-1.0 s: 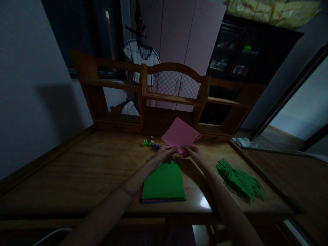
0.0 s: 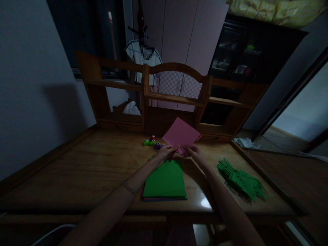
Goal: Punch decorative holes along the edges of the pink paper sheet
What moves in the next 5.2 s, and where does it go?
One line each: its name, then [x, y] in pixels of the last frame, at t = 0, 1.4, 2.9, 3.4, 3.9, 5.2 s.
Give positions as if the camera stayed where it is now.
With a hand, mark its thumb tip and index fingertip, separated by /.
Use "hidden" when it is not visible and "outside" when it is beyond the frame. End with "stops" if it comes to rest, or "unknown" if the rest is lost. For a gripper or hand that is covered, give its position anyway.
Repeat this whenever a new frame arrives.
pink paper sheet: [181, 136] [182, 135] [186, 136] [186, 136] [183, 136] [187, 132]
right hand: [185, 146]/[182, 149] [185, 147]/[183, 149] [176, 151]/[172, 152] [177, 150]/[173, 152] [179, 146]/[175, 148] [188, 142]/[184, 145]

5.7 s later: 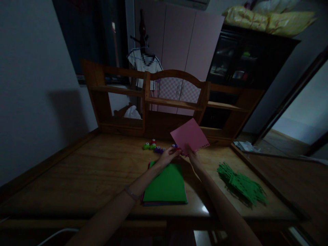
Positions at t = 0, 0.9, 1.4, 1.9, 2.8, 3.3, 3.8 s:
pink paper sheet: [190, 137] [190, 136] [185, 138] [182, 147] [190, 138] [189, 141] [187, 144]
red craft punch: [175, 150] [174, 149] [176, 149] [173, 149] [169, 150] stops
right hand: [189, 145]/[184, 148] [186, 147]/[184, 151] [187, 147]/[184, 150] [190, 151]/[189, 149] [184, 150]/[183, 150] [182, 151]/[180, 151] unknown

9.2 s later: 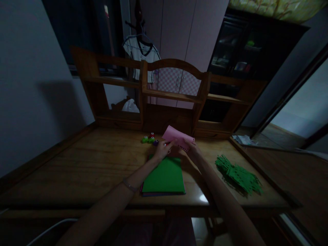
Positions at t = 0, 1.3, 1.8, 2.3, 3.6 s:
pink paper sheet: [178, 138] hidden hidden hidden [192, 134]
red craft punch: [167, 143] [172, 144] [172, 148] [171, 146] hidden
red craft punch: [152, 135] [152, 135] [152, 135] hidden [171, 142]
left hand: [176, 142]/[173, 147] [178, 145]/[178, 144] [176, 148]/[176, 146] [157, 133]/[154, 129] [177, 142]/[177, 138]

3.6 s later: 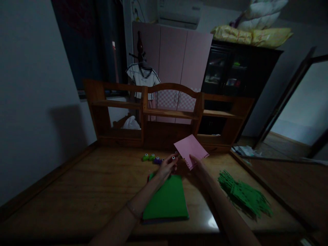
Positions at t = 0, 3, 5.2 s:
pink paper sheet: [191, 150] [190, 150] [181, 156]
left hand: [177, 159]/[177, 155] [182, 166]/[180, 161] [180, 161]/[179, 160]

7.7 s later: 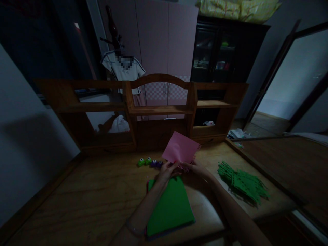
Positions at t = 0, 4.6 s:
right hand: [183, 163]/[181, 160] [194, 151]/[189, 149]

